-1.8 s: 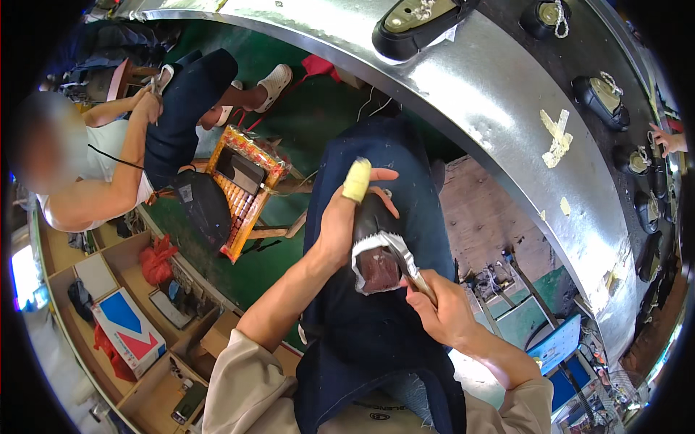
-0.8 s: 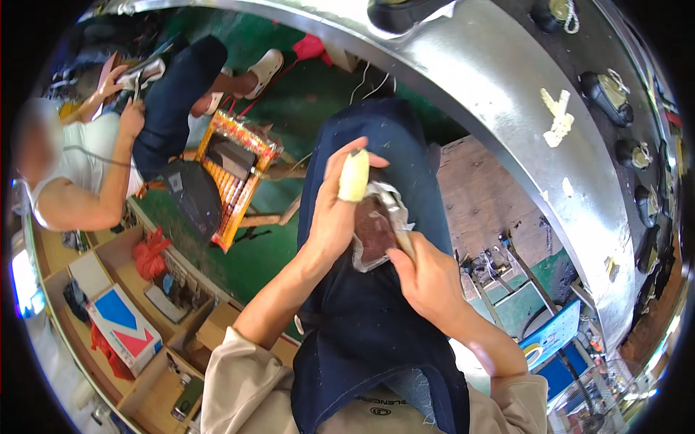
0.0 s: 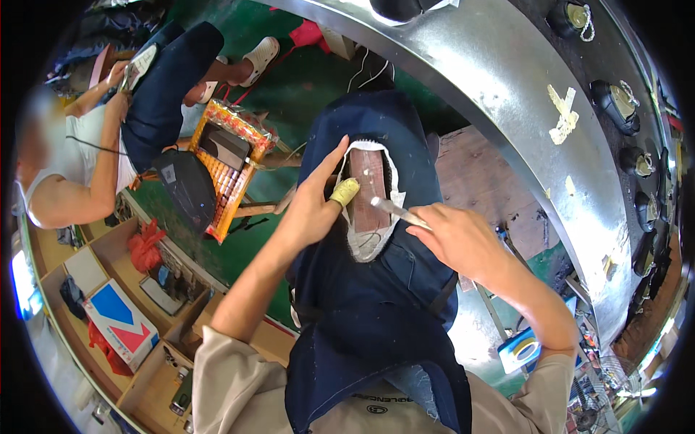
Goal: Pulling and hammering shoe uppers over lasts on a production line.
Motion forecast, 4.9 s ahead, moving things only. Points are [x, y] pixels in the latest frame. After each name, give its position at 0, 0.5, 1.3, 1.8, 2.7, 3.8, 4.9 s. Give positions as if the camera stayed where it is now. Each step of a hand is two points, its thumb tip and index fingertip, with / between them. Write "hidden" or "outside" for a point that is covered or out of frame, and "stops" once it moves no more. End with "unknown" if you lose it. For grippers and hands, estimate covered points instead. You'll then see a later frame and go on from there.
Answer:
metal lasting pliers: [400, 213] [371, 229] [387, 249] [379, 246] [427, 213] [446, 204] [415, 220]
black loafer on a last: [369, 201] [372, 200] [378, 201] [369, 200] [387, 219] [435, 267] [395, 207]
left hand: [354, 183]/[343, 137] [366, 191]/[359, 138] [343, 213]/[347, 193] [357, 207]/[375, 209] [380, 257]/[352, 210] [390, 278]/[373, 207] [366, 203]/[364, 173]
right hand: [410, 229]/[422, 220] [391, 245]/[406, 239] [401, 266]/[421, 260] [381, 264]/[395, 273] [427, 237]/[441, 226] [453, 220]/[433, 224] [438, 236]/[451, 231]

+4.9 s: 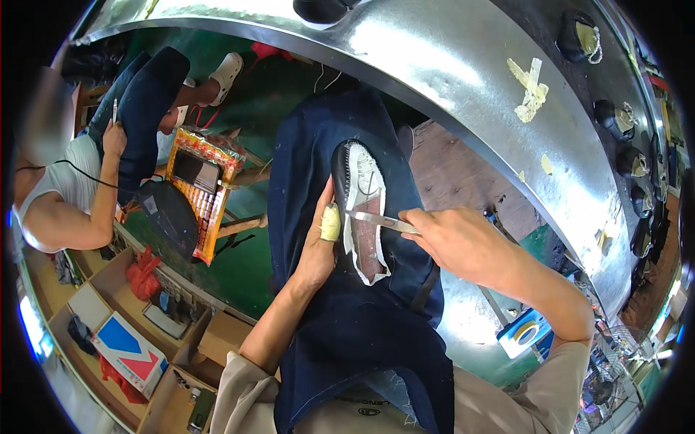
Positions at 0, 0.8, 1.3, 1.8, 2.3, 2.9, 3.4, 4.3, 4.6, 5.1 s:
metal lasting pliers: [382, 221] [366, 240] [382, 242] [353, 216] [354, 190] [572, 98] [575, 86] [395, 133] [398, 146] [377, 208]
black loafer on a last: [361, 212] [336, 212] [333, 220] [335, 217] [340, 215] [549, 55] [597, 57] stops
black loafer on a last: [324, 10] [324, 10] [324, 10] [324, 10] [324, 10] [324, 10] [324, 122] [349, 194] [352, 218] [347, 223]
left hand: [333, 210]/[330, 179] [319, 212]/[311, 189] [358, 246]/[300, 190] [308, 198]/[325, 176] [355, 210]/[327, 175] [329, 42]/[268, 5] [326, 187]/[274, 150] [330, 157]/[324, 128] [341, 186]/[331, 149] [340, 195]/[335, 162]
right hand: [408, 235]/[422, 228] [368, 262]/[390, 255] [386, 264]/[403, 251] [359, 237]/[369, 239] [371, 206]/[382, 198] [572, 110]/[528, 102] [545, 98]/[555, 92] [374, 178]/[381, 166] [375, 183]/[386, 167] [373, 235]/[375, 234]

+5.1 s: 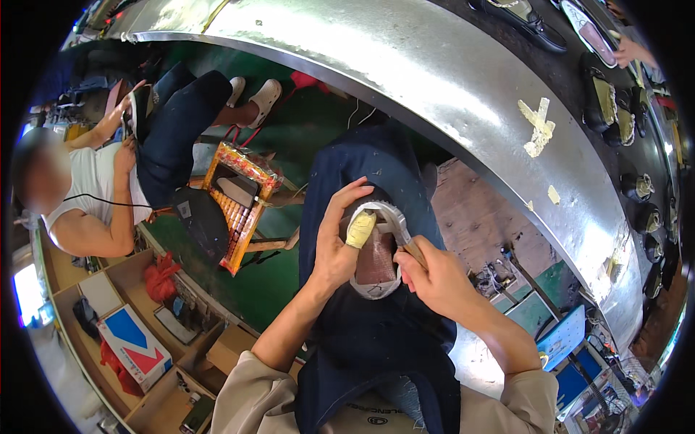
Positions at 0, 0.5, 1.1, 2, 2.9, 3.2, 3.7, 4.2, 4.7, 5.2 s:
metal lasting pliers: [402, 234] [410, 239] [381, 274] [392, 276] [385, 264] [368, 300] [380, 258] [409, 247] [409, 222] [391, 211]
black loafer on a last: [375, 245] [372, 244] [382, 237] [393, 237] [374, 231] [370, 233] [374, 233] [376, 229] [382, 230] [376, 234]
left hand: [370, 220]/[368, 190] [365, 209]/[371, 184] [379, 221]/[369, 179] [355, 239]/[352, 210] [357, 232]/[381, 240] [355, 236]/[376, 236] [360, 236]/[381, 237] [367, 255]/[353, 231] [356, 236]/[349, 215] [363, 218]/[343, 184]
right hand: [397, 258]/[398, 258] [406, 272]/[413, 262] [424, 277]/[421, 269] [415, 291]/[424, 284] [390, 286]/[405, 275] [398, 303]/[403, 295] [390, 270]/[405, 249] [406, 269]/[426, 262] [412, 242]/[429, 234] [393, 229]/[408, 222]

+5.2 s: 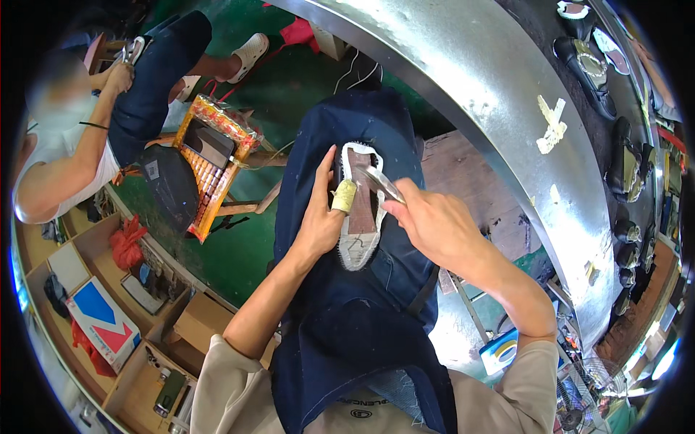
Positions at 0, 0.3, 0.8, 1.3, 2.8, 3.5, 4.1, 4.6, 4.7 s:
metal lasting pliers: [384, 184] [380, 166] [415, 172] [394, 242] [375, 237] [370, 236] [395, 217] [432, 200] [448, 202]
black loafer on a last: [359, 206] [357, 207] [323, 253] [368, 211] [365, 209] [372, 210] [367, 210] [352, 214] [373, 206]
left hand: [349, 188]/[331, 149] [357, 207]/[326, 158] [270, 255]/[263, 219] [333, 175]/[350, 165] [350, 201]/[341, 171] [371, 245]/[336, 180] [357, 190]/[348, 169] [325, 182]/[349, 175] [325, 183]/[353, 179]
right hand: [385, 205]/[401, 199] [380, 188]/[394, 187] [409, 177]/[408, 189] [398, 241]/[384, 242] [376, 258]/[392, 253] [385, 250]/[401, 241] [392, 234]/[394, 236] [428, 206]/[423, 208] [447, 202]/[436, 203]

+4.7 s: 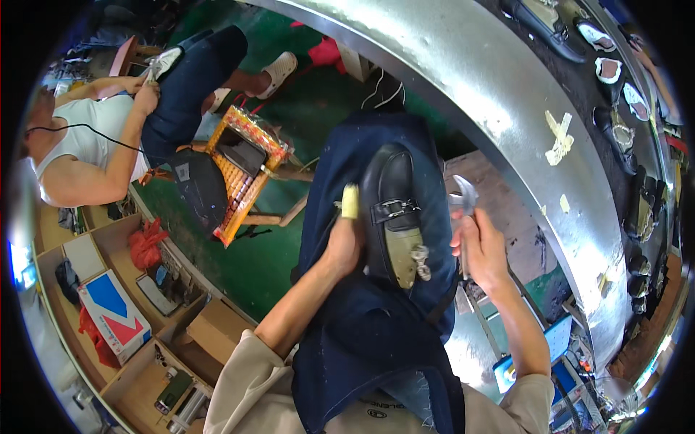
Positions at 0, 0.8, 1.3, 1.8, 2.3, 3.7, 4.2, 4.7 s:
metal lasting pliers: [465, 212] [550, 153] [550, 153] [550, 153] [550, 153] [550, 153] [546, 132] [438, 160]
black loafer on a last: [393, 215] [510, 143] [606, 42] [597, 30] stops
black loafer on a last: [595, 36] [595, 36] [595, 36] [604, 48] [566, 54] [365, 206] [378, 184] [387, 216]
left hand: [349, 192]/[374, 190] [438, 147]/[432, 115] [444, 76]/[448, 48] [449, 82]/[449, 62] [476, 27]/[494, 50] [332, 170]/[362, 173] [339, 155]/[376, 154] [383, 183]/[378, 153]
right hand: [463, 211]/[454, 213] [487, 205]/[494, 164] [598, 37]/[597, 49] [590, 50]/[590, 41] [618, 63]/[587, 50] [371, 258]/[391, 246] [553, 162]/[562, 148] [421, 189]/[433, 180]

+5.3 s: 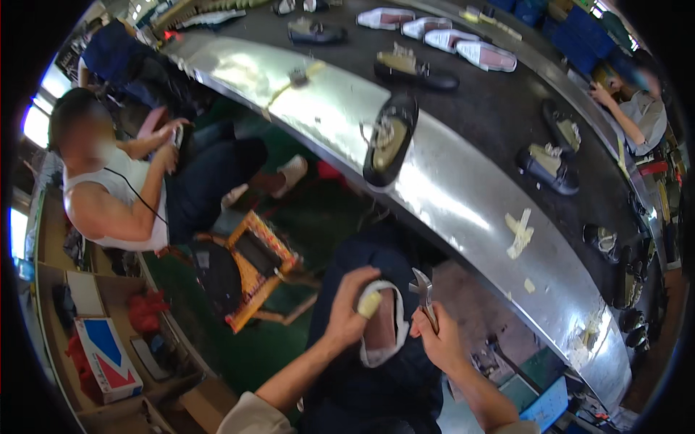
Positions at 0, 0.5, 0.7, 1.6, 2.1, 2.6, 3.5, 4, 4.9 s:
metal lasting pliers: [426, 301] [403, 327] [400, 327] [391, 294] [381, 351] [375, 346] [396, 357] [401, 328] [425, 313]
left hand: [377, 300]/[372, 276] [352, 275]/[375, 273] [357, 265]/[381, 269] [369, 293]/[375, 273] [375, 285]/[381, 267] [355, 319]/[376, 321] [370, 340]/[358, 320] [373, 322]/[368, 291] [385, 334]/[356, 275]
right hand: [413, 317]/[414, 313] [396, 345]/[393, 347] [395, 341]/[395, 347] [391, 314]/[401, 315] [404, 359]/[408, 353] [377, 360]/[390, 359] [404, 367]/[415, 367] [402, 346]/[418, 347] [414, 329]/[420, 331]

